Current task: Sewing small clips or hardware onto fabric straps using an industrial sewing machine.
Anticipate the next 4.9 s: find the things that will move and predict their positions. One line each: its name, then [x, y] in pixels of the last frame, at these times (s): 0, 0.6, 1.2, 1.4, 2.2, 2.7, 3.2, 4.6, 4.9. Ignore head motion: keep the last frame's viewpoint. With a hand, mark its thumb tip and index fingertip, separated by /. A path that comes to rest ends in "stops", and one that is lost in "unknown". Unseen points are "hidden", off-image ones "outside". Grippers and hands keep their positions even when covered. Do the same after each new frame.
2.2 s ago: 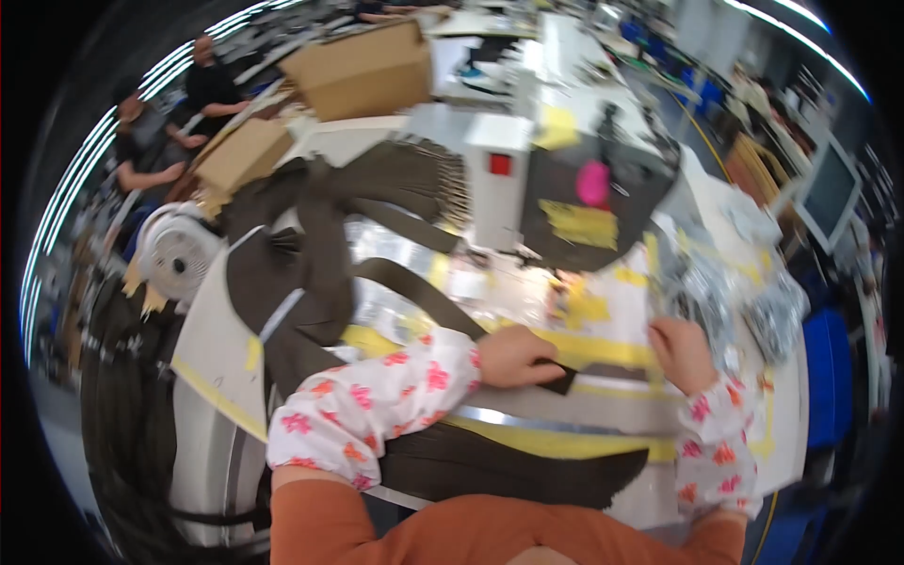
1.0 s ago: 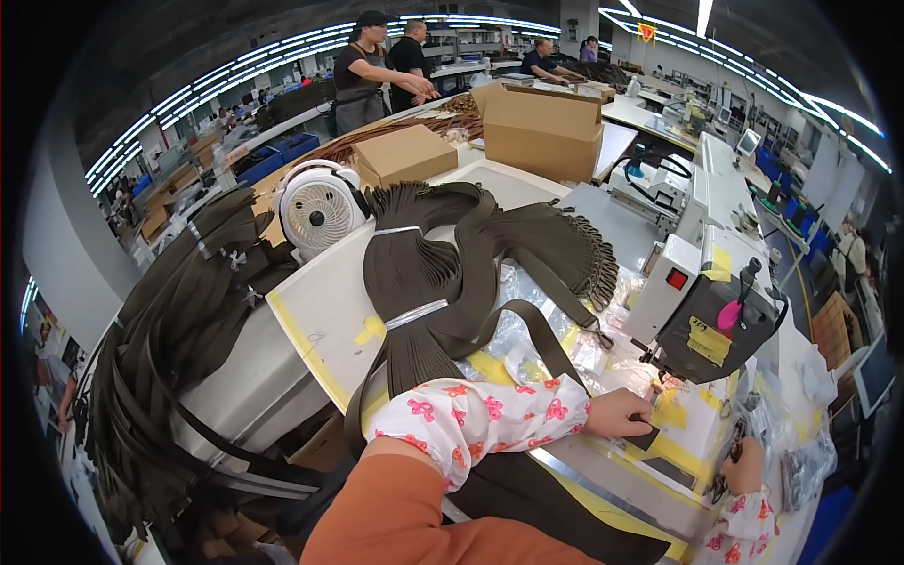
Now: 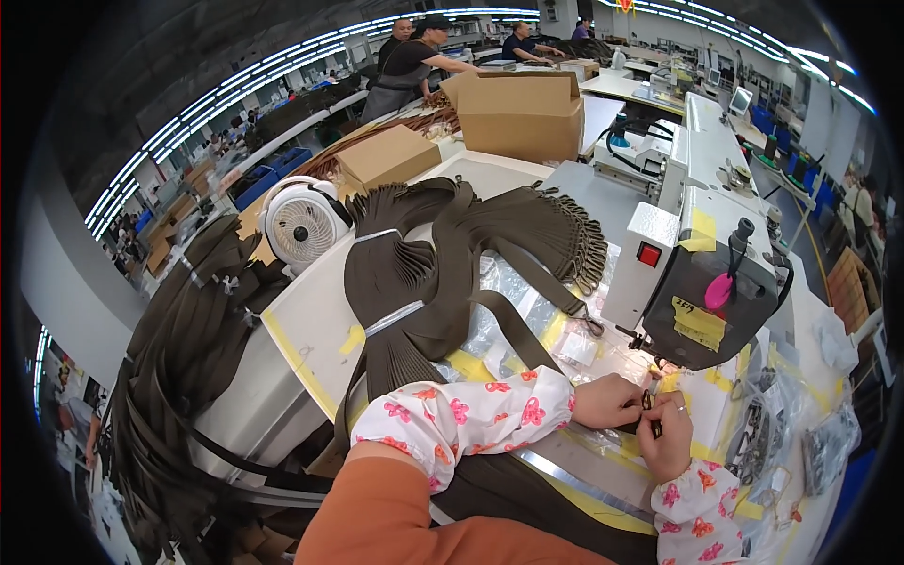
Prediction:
dark olive webbing strap: [500, 309] [501, 310] [505, 311] [505, 315] [530, 339] [528, 346] [528, 347] [591, 346] [605, 346]
triangular metal ring: [650, 407] [648, 414] [651, 415] [659, 408] [641, 421] [638, 423] [637, 424] [653, 383] [657, 382]
left hand: [636, 413]/[631, 410] [635, 412]/[634, 406] [649, 383]/[657, 373] [644, 403]/[642, 401] [637, 400]/[642, 392] [638, 408]/[639, 399] [638, 405]/[626, 407] [623, 394]/[642, 381] [623, 395]/[642, 380]
right hand: [647, 416]/[654, 411] [647, 422]/[656, 420] [638, 432]/[645, 430] [650, 421]/[661, 421] [651, 402]/[634, 419] [653, 401]/[639, 415] [651, 404]/[646, 415] [656, 390]/[669, 373] [665, 392]/[672, 378]

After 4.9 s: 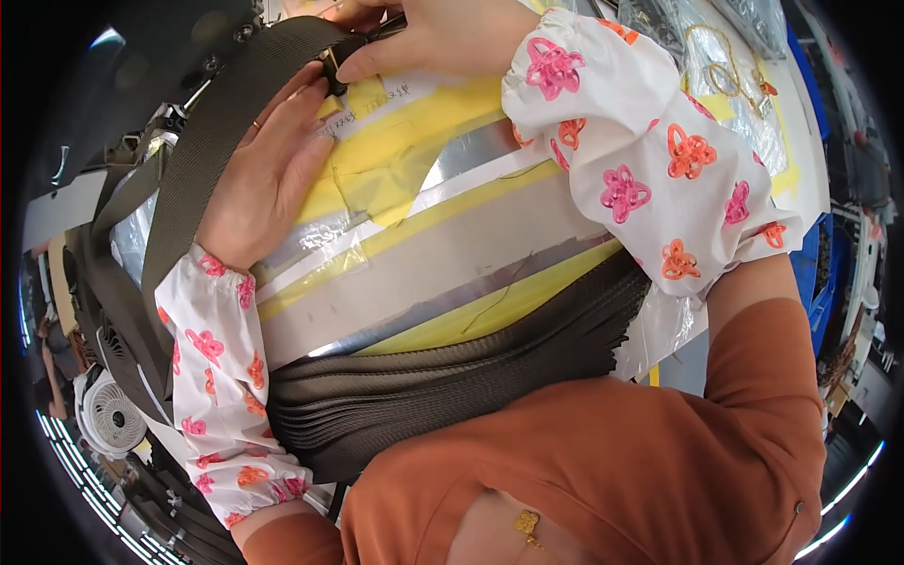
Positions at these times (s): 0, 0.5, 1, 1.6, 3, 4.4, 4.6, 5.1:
dark olive webbing strap: [198, 155] [169, 205] [146, 275] [129, 266] [129, 256] [138, 256] [138, 259] [124, 266]
triangular metal ring: [333, 64] [348, 74] hidden hidden [332, 69] hidden hidden hidden
left hand: [319, 134]/[321, 86] [323, 122]/[332, 81] [315, 158]/[317, 96] [310, 129]/[332, 95] [298, 127]/[303, 100] [288, 103]/[300, 79] [286, 106]/[302, 81] [305, 133]/[311, 120]
right hand: [361, 60]/[357, 31] [366, 87]/[352, 58] [383, 97]/[352, 79] [391, 90]/[355, 74] [392, 88]/[361, 76] [386, 54]/[358, 50] [386, 54]/[353, 50] [380, 92]/[368, 80]

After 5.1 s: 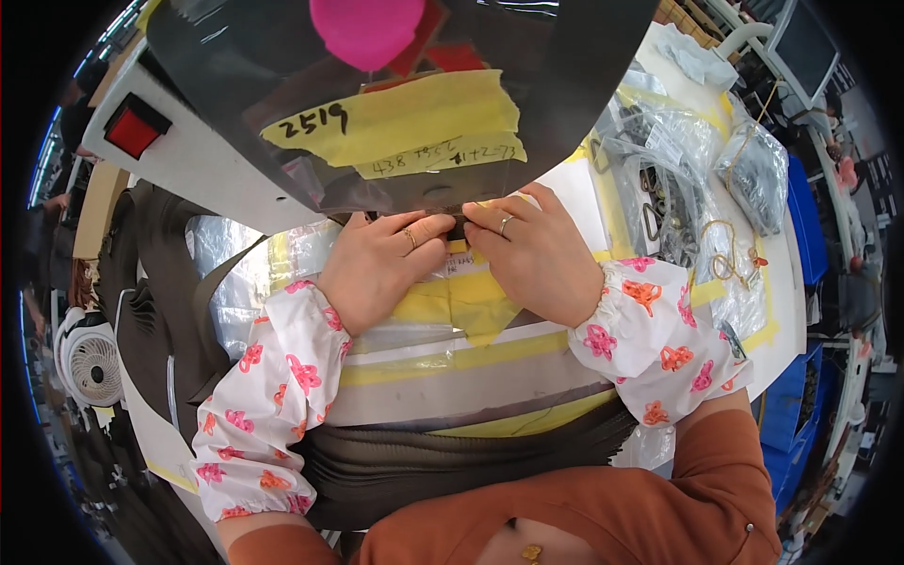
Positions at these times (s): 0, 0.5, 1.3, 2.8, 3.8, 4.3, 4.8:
dark olive webbing strap: [220, 274] [218, 276] [186, 221] hidden hidden hidden hidden
dark olive webbing strap: hidden hidden hidden [420, 439] [250, 280] [233, 284] [232, 284]
triangular metal ring: hidden hidden hidden hidden hidden [625, 195] [477, 266]
left hand: [421, 253]/[432, 247] [412, 247]/[433, 237] [283, 209]/[284, 199] [371, 435]/[365, 427] [464, 334]/[442, 329] [436, 270]/[429, 273] [456, 261]/[448, 261]
right hand: [489, 248]/[482, 235] [489, 240]/[477, 229] [490, 213]/[478, 208] [500, 440]/[499, 417] [629, 179]/[621, 161] [627, 209]/[629, 198] [472, 280]/[476, 262]

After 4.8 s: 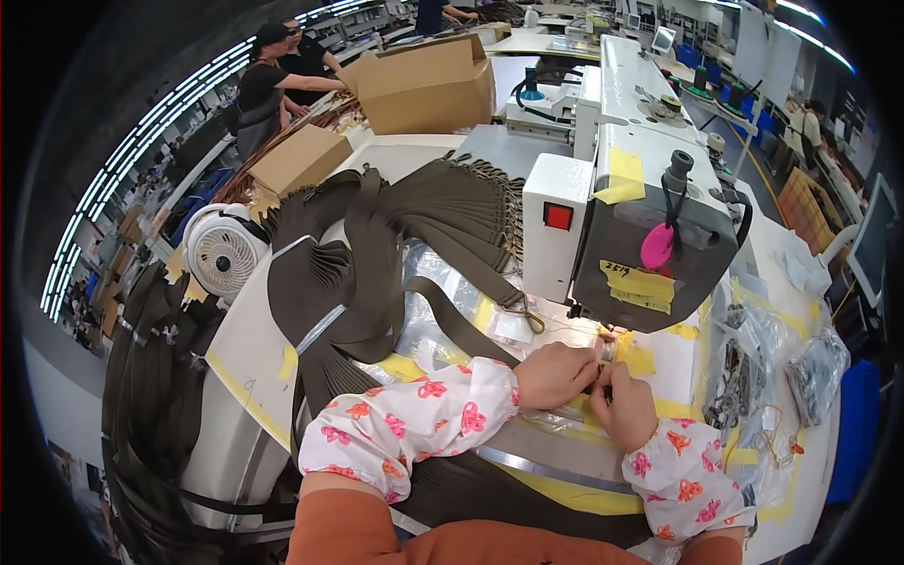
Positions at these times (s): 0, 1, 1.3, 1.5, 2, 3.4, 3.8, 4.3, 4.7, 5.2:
dark olive webbing strap: [435, 299] [469, 318] [469, 319] [468, 319] [467, 320] [502, 333] [523, 329] [505, 306] [490, 298] [479, 272]
triangular metal ring: [605, 376] [598, 389] [597, 387] [596, 386] [594, 384] [609, 350] [612, 350] [609, 356] hidden hidden
left hand: [594, 367]/[586, 366] [590, 367]/[593, 356] [584, 386]/[600, 366] [591, 372]/[591, 360] [592, 362]/[584, 367] [584, 358]/[603, 344] [582, 366]/[596, 345] [584, 364]/[597, 349] [585, 375]/[604, 361] [580, 354]/[601, 346]
right hand: [596, 384]/[606, 372] [610, 364]/[595, 385] [612, 359]/[596, 380] [610, 362]/[597, 379] [609, 365]/[605, 377] [615, 353]/[625, 329] [618, 355]/[623, 327] [614, 364]/[617, 347] [615, 372]/[612, 348] [621, 368]/[616, 345]

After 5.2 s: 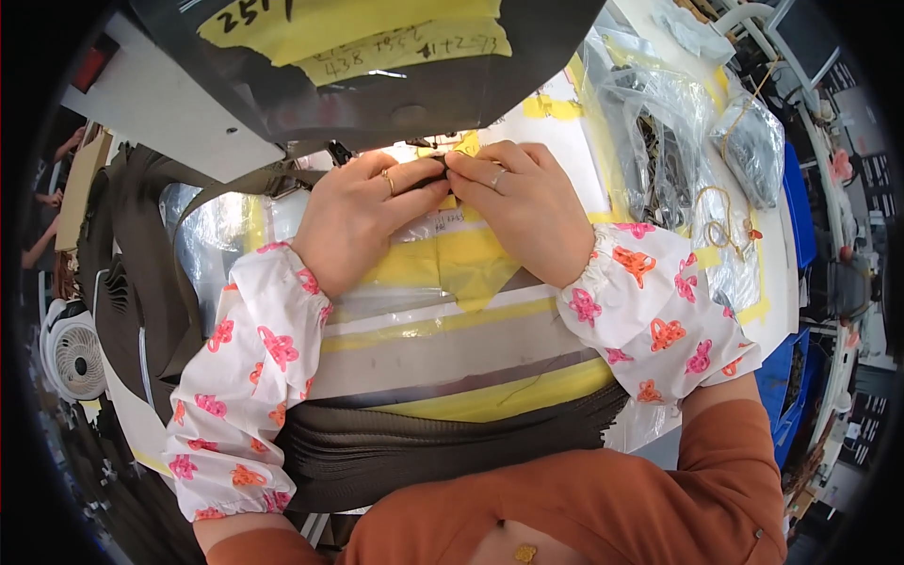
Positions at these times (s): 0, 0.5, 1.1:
dark olive webbing strap: [212, 194] [213, 222] [217, 215]
right hand: [481, 202]/[459, 174] [484, 208]/[475, 193] [493, 199]/[469, 179]

